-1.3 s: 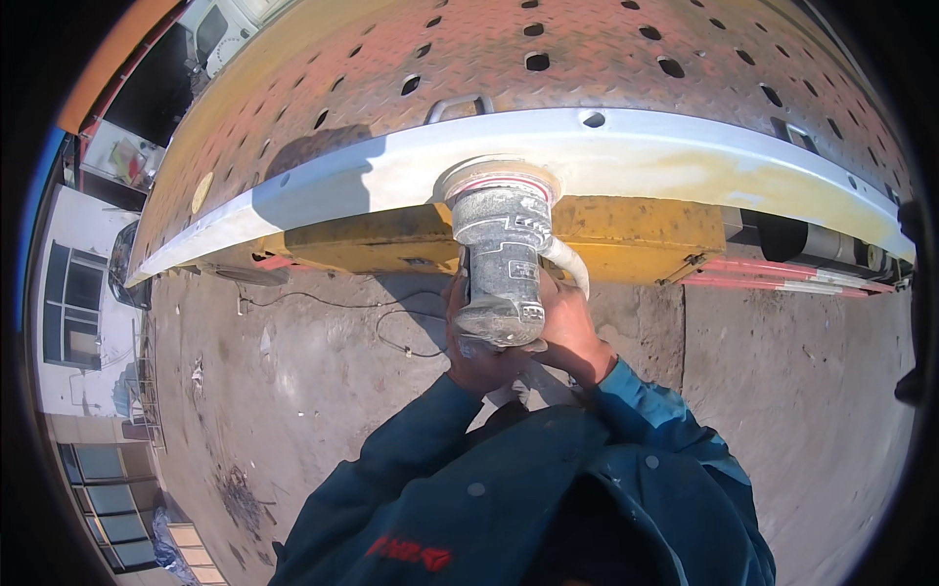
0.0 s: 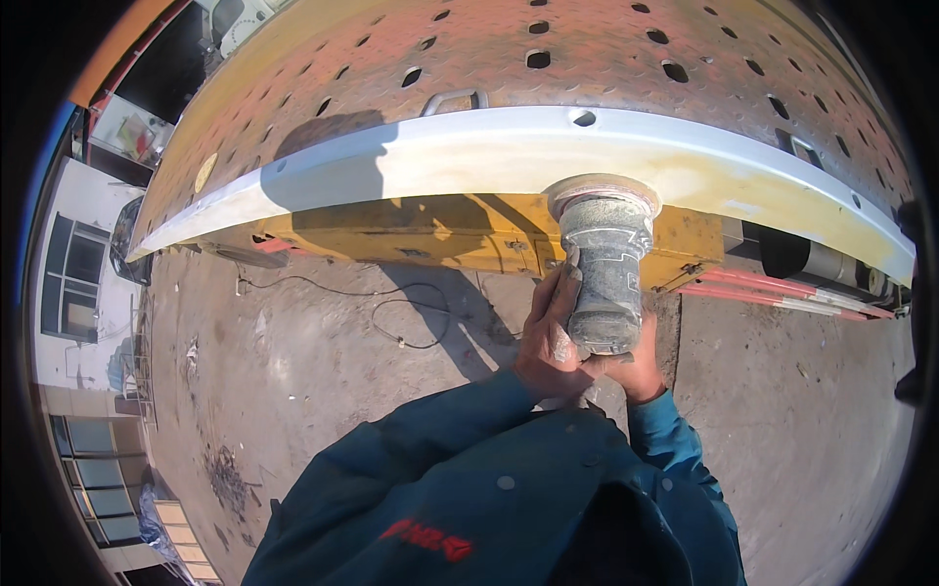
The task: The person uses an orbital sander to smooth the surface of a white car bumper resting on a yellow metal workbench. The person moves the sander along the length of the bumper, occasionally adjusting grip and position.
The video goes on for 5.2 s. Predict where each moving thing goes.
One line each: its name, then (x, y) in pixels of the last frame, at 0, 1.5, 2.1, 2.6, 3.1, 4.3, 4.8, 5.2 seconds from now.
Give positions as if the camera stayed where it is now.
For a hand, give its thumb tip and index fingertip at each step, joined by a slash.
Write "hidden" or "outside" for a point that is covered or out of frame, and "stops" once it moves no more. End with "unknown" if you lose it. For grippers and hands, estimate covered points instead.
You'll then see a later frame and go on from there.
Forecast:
grey orbital sander: (605, 264) (517, 254) (448, 245) (578, 254) (647, 261) (652, 250) (655, 260) (678, 257)
left hand: (622, 354)/(576, 274) (540, 345)/(477, 269) (481, 336)/(426, 272) (605, 357)/(542, 268) (664, 360)/(626, 279) (673, 365)/(627, 268) (680, 366)/(630, 269) (700, 365)/(650, 272)
right hand: (580, 337)/(592, 297) (514, 317)/(529, 286) (468, 312)/(484, 284) (564, 329)/(591, 285) (620, 336)/(641, 287) (619, 339)/(639, 287) (636, 335)/(656, 285) (655, 339)/(675, 283)

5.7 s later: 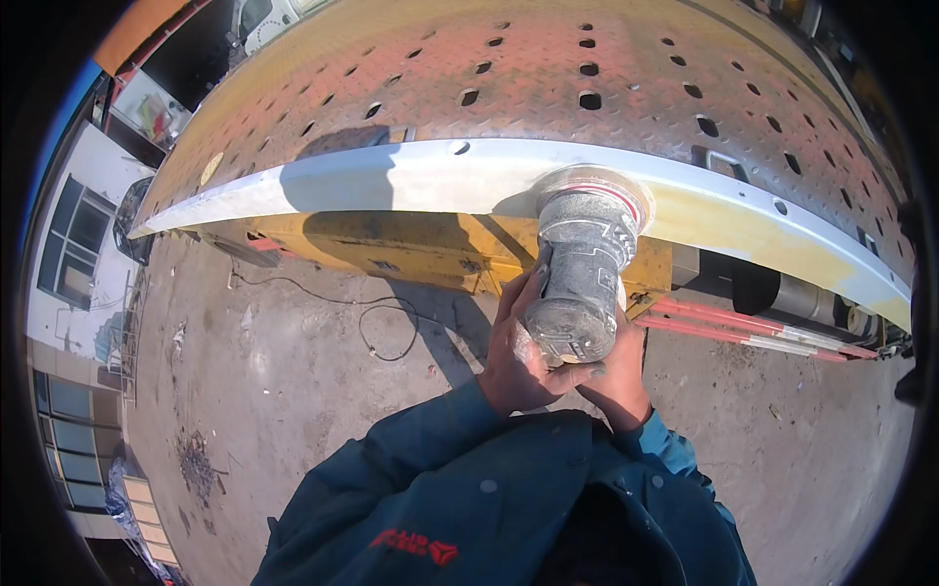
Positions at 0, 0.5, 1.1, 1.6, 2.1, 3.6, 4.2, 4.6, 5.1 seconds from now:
grey orbital sander: (584, 261) (607, 273) (605, 293) (555, 281) (535, 276) (496, 268) (643, 293) (574, 282) (444, 271)
left hand: (597, 373)/(542, 270) (612, 376)/(568, 284) (613, 381)/(574, 294) (567, 372)/(519, 290) (555, 366)/(507, 287) (523, 358)/(468, 278) (643, 388)/(615, 301) (574, 362)/(550, 293) (447, 344)/(438, 291)
right hand: (555, 339)/(578, 293) (578, 349)/(599, 306) (580, 358)/(597, 325) (538, 346)/(559, 307) (530, 341)/(550, 307) (503, 329)/(521, 306) (628, 340)/(644, 316) (569, 331)/(589, 306) (469, 301)/(472, 293)

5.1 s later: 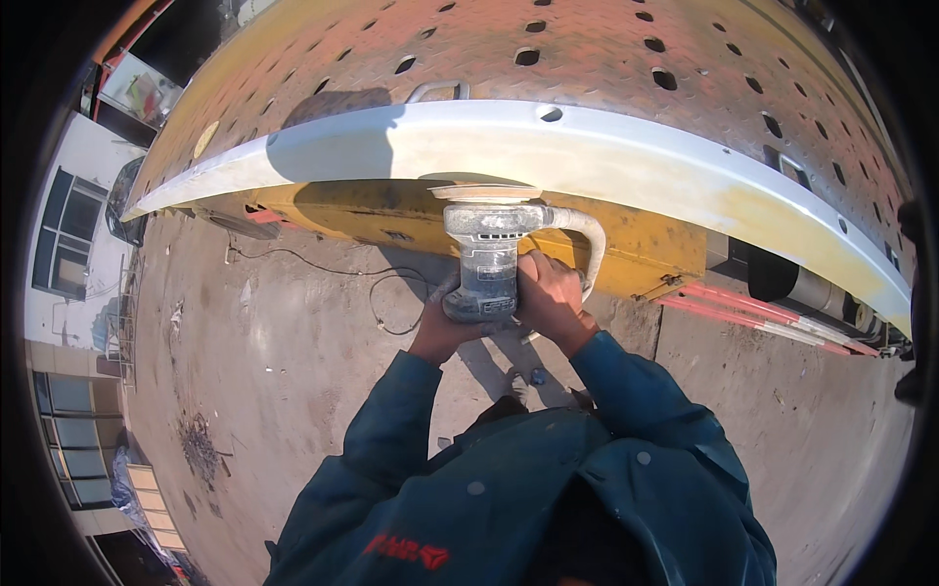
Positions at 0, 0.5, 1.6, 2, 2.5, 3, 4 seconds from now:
grey orbital sander: (489, 249) (557, 255) (579, 259) (664, 269) (717, 288) (685, 280) (689, 277)
left hand: (492, 330)/(479, 270) (553, 340)/(545, 276) (585, 350)/(564, 281) (673, 361)/(659, 290) (732, 372)/(710, 300) (701, 362)/(671, 287) (706, 366)/(661, 285)
right hand: (516, 282)/(522, 275) (587, 293)/(594, 286) (606, 304)/(615, 292) (640, 333)/(666, 305) (682, 346)/(706, 307) (660, 337)/(680, 297) (663, 342)/(686, 298)

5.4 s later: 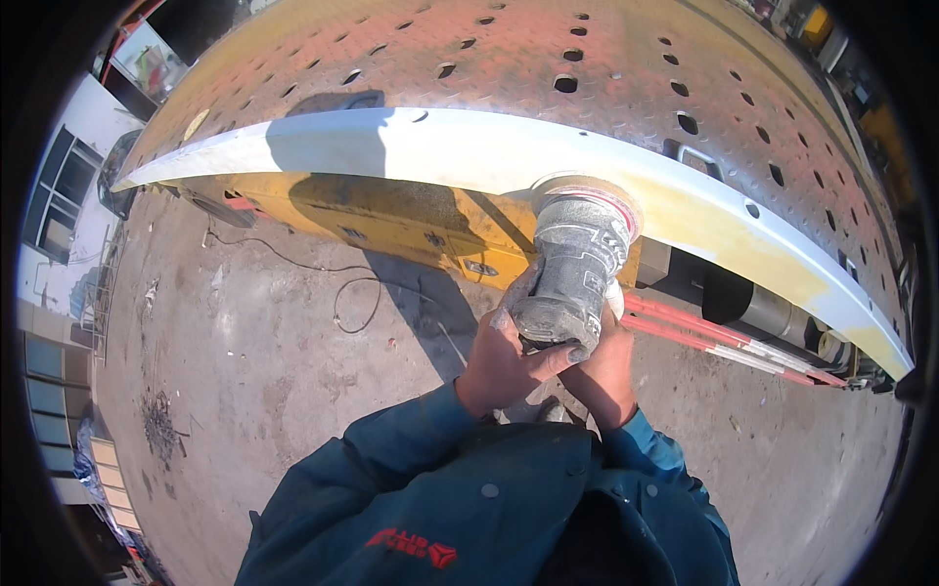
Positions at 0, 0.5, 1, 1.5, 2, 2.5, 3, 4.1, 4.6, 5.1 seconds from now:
grey orbital sander: (574, 259) (553, 256) (551, 253) (584, 252) (626, 262) (614, 271) (642, 288) (596, 265) (629, 269) (734, 287)
left hand: (578, 351)/(540, 264) (557, 337)/(516, 258) (557, 340)/(518, 255) (583, 352)/(548, 259) (632, 365)/(598, 265) (621, 366)/(589, 277) (653, 377)/(620, 287) (601, 353)/(555, 270) (646, 353)/(598, 267) (743, 389)/(721, 264)
right hand: (549, 332)/(578, 286) (533, 322)/(557, 282) (531, 324)/(558, 286) (545, 327)/(586, 284) (578, 339)/(610, 290) (577, 340)/(605, 294) (601, 350)/(625, 310) (572, 335)/(601, 311) (597, 342)/(626, 300) (663, 352)/(688, 320)

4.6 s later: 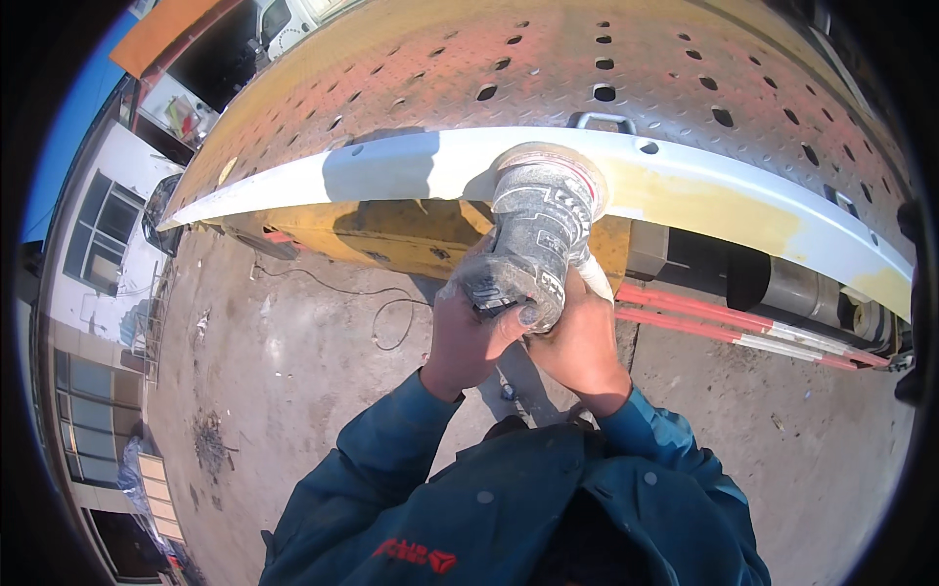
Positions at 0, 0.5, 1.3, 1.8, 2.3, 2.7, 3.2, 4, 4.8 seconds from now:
grey orbital sander: (534, 237) (632, 229) (447, 195) (688, 246) (631, 242) (637, 257) (660, 249) (706, 249) (639, 264)
left hand: (537, 309)/(500, 240) (655, 338)/(585, 203) (454, 249)/(422, 197) (705, 356)/(651, 246) (654, 350)/(590, 260) (651, 353)/(602, 267) (688, 357)/(622, 259) (724, 357)/(672, 241) (656, 360)/(600, 273)
right hand: (526, 314)/(550, 271) (584, 315)/(609, 279) (440, 282)/(464, 249) (637, 336)/(655, 302) (601, 326)/(622, 282) (603, 332)/(624, 289) (622, 336)/(638, 290) (647, 337)/(666, 303) (611, 336)/(630, 294)

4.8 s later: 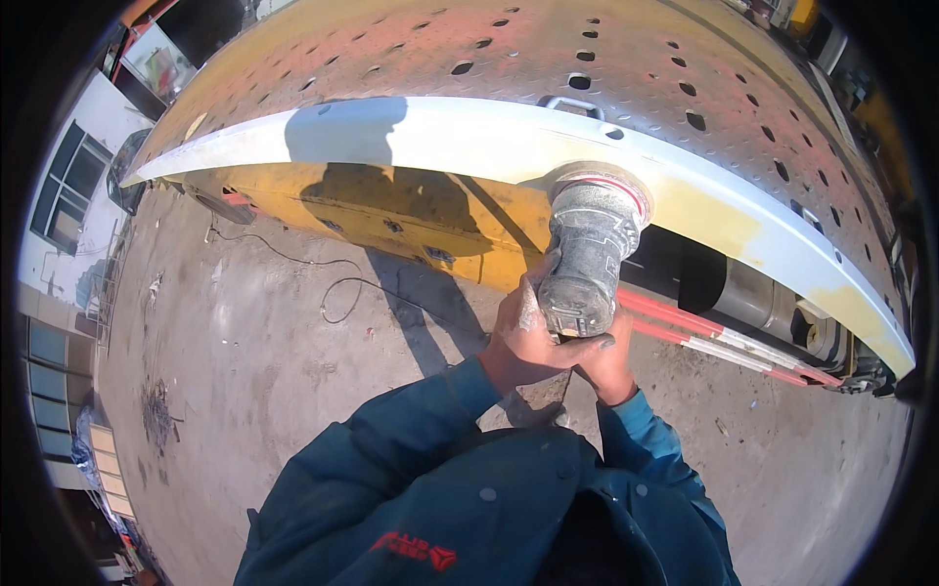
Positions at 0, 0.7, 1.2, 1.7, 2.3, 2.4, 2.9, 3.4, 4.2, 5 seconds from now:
grey orbital sander: (590, 249) (550, 220) (581, 251) (581, 249) (554, 249) (543, 252) (494, 232) (485, 232) (457, 227) (531, 248)
left hand: (599, 346)/(549, 252) (567, 318)/(516, 230) (596, 343)/(544, 251) (590, 344)/(542, 256) (566, 335)/(520, 256) (555, 333)/(505, 258) (511, 315)/(452, 247) (490, 305)/(449, 248) (464, 295)/(424, 243) (534, 326)/(500, 260)
right hand: (554, 318)/(578, 279) (524, 298)/(549, 249) (549, 321)/(574, 279) (552, 314)/(575, 278) (531, 317)/(556, 276) (521, 317)/(547, 274) (479, 302)/(507, 266) (479, 303)/(505, 277) (453, 293)/(477, 271) (521, 316)/(548, 283)

